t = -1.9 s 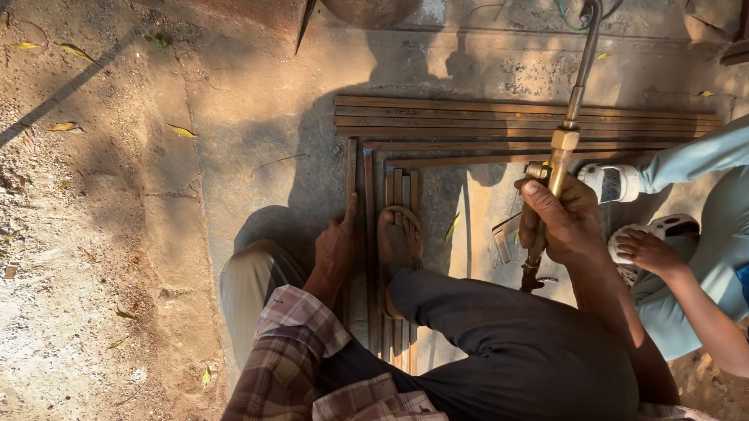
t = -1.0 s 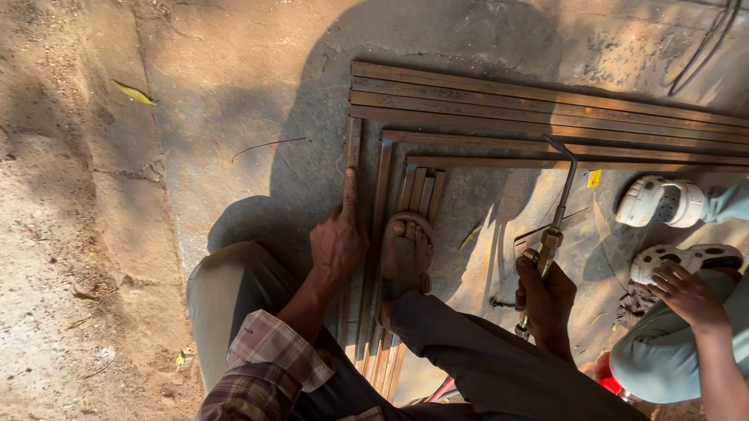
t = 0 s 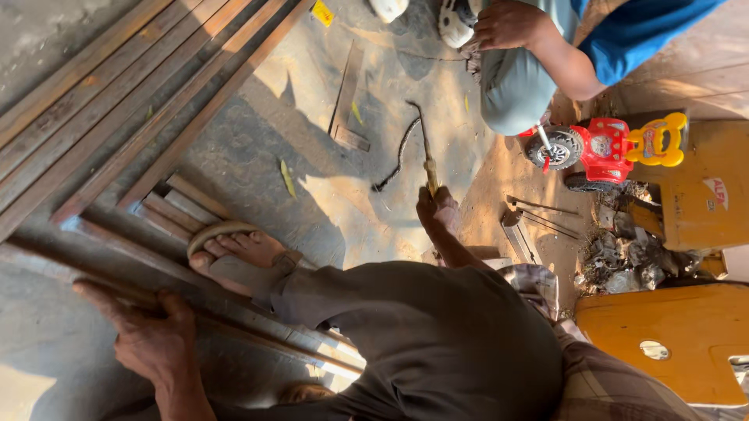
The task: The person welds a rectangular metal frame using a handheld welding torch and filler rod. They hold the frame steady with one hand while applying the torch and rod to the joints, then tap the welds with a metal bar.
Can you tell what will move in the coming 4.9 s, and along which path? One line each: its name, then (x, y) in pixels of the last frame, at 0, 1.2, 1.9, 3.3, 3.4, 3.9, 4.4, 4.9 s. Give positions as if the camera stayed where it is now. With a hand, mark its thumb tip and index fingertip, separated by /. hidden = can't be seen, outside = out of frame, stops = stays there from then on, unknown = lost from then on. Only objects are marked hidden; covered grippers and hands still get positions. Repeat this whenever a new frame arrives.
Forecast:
brass welding torch: (431, 171) (421, 244) (421, 242) (96, 156) (76, 173) (43, 213) (56, 213) (56, 211)
rusty square-tube frame piece: (152, 299) (131, 305) (126, 304) (134, 284) (133, 287) (131, 288) (135, 285) (140, 282)
left hand: (160, 274)/(46, 271) (140, 281)/(28, 283) (134, 271)/(13, 274) (165, 262)/(55, 277) (157, 271)/(46, 280) (161, 268)/(54, 282) (156, 275)/(56, 281) (161, 277)/(65, 277)
right hand: (418, 179)/(433, 190) (412, 248)/(422, 252) (416, 258)/(427, 266) (149, 203)/(170, 163) (134, 213)/(150, 174) (99, 232)/(104, 196) (109, 234)/(114, 195) (114, 231)/(124, 196)

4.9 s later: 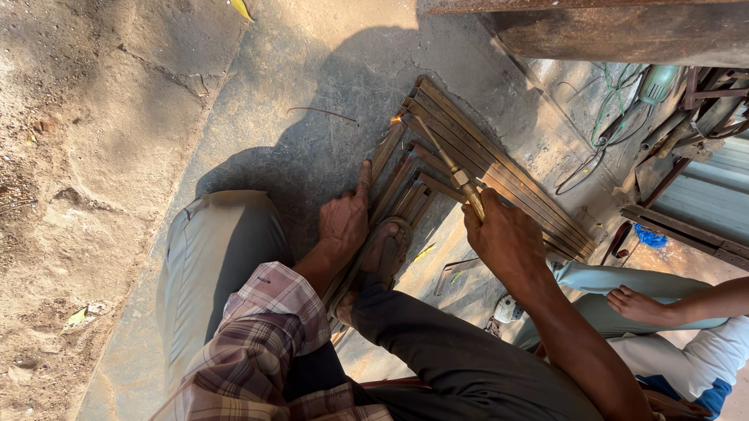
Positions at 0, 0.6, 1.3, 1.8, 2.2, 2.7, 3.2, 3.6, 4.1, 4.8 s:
brass welding torch: (462, 180) (462, 182) (461, 183) (460, 185) (459, 183) (458, 182) (459, 181) (494, 217) (437, 227) (420, 221)
rusty square-tube frame piece: (360, 199) (362, 200) (361, 201) (362, 203) (362, 202) (362, 202) (361, 201) (361, 203) (363, 210) (362, 214)
right hand: (466, 211)/(483, 212) (467, 213)/(484, 209) (466, 212)/(484, 208) (466, 213)/(484, 212) (464, 212)/(483, 208) (464, 213)/(482, 209) (461, 210)/(478, 212) (484, 236)/(469, 239) (425, 238)/(416, 246) (410, 239)/(396, 232)

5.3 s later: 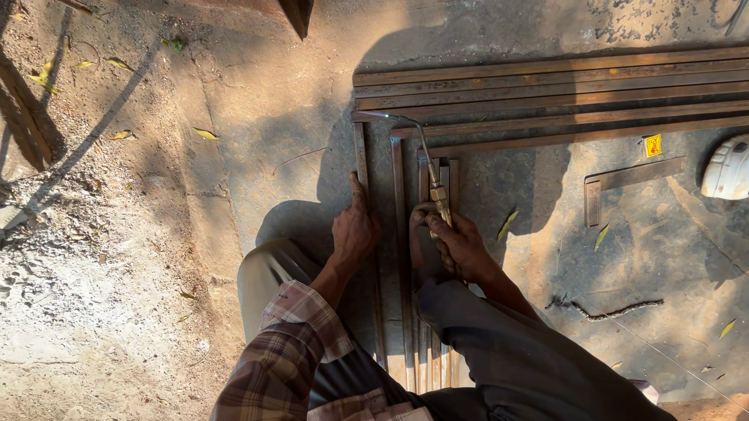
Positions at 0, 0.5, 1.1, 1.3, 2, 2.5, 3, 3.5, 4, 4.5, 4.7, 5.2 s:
brass welding torch: (438, 195) (449, 190) (425, 191) stops
thin filler rod: (297, 157) (301, 156) (318, 173) (320, 164) (330, 130) (337, 127) stops
rusty square-tube frame piece: (367, 213) (369, 230) stops
left hand: (372, 210)/(345, 168) (289, 168)/(288, 154) (307, 175)/(315, 160) (321, 151)/(316, 143) (321, 131)/(322, 130) (323, 132)/(323, 129) (323, 133)/(324, 130) (325, 132)/(326, 131) stops
right hand: (434, 219)/(429, 225) (437, 220)/(428, 217) (421, 213)/(418, 220) stops

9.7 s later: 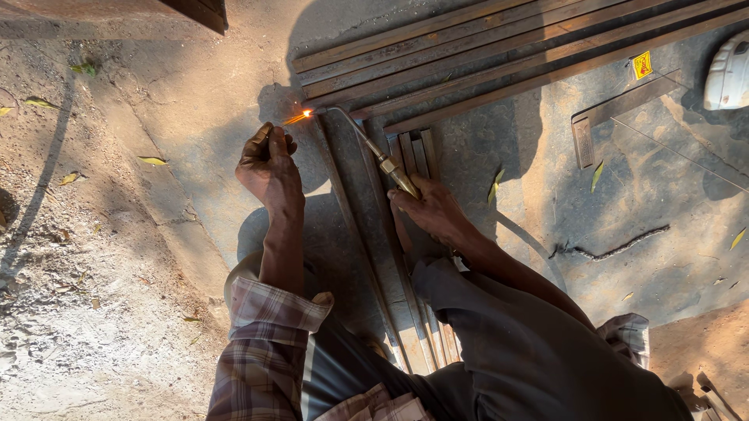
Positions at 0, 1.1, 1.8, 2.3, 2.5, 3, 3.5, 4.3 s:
brass welding torch: (389, 166) (467, 157) (506, 201) (535, 224) (558, 212) (570, 193) (553, 187) (549, 181)
thin filler rod: (293, 126) (254, 152) stops
rusty square-tube frame piece: (348, 222) (348, 222) (380, 228) (368, 213) stops
straight square metal tube: (407, 154) (407, 154) (407, 154) (422, 230) (419, 242) (420, 238) (421, 239) (356, 261)
left hand: (277, 131)/(276, 127) (280, 180)/(250, 187) (384, 231)/(373, 210) (416, 203)/(417, 182) (416, 208)/(408, 181) (420, 213)/(416, 174) (420, 194)/(399, 162) (352, 223)/(322, 198)
right hand: (392, 193)/(404, 204) (453, 187)/(449, 185) (488, 224)/(481, 221) (510, 246)/(509, 236) (532, 237)/(532, 227) (547, 216)/(546, 206) (533, 211)/(531, 205) (532, 208)/(532, 204)

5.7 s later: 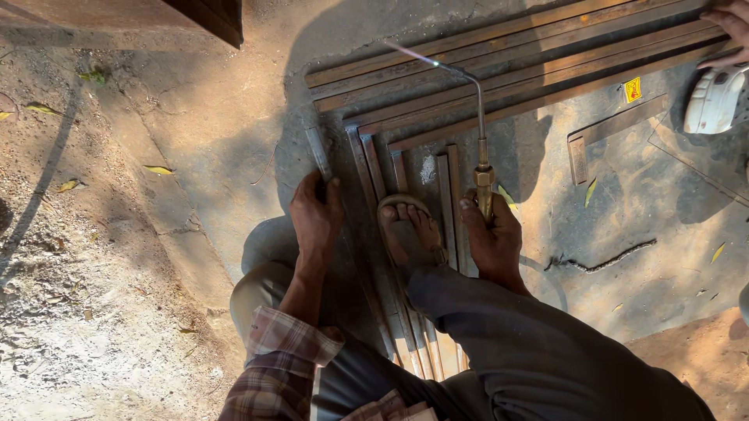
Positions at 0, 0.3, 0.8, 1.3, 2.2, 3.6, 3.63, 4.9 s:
brass welding torch: (483, 178) (487, 178) (485, 178) (482, 171) (448, 109) (433, 108) (437, 107) (402, 120)
thin filler rod: (250, 156) (250, 156) (250, 156) (250, 156) (250, 156) (250, 156) (250, 156) (272, 132)
straight square metal tube: (344, 234) (354, 232) (343, 225) (336, 220) (345, 207) (332, 213) stops
left hand: (335, 175)/(321, 165) (345, 168)/(332, 155) (339, 158)/(324, 143) (350, 189)/(313, 170) (372, 195)/(341, 169) (337, 177)/(310, 161) (318, 177)/(296, 160) (266, 151)/(234, 143)
right hand: (467, 205)/(466, 200) (469, 205)/(470, 195) (467, 206)/(466, 198) (465, 202)/(462, 186) (451, 155)/(481, 141) (433, 148)/(457, 135) (435, 149)/(458, 136) (415, 151)/(438, 138)

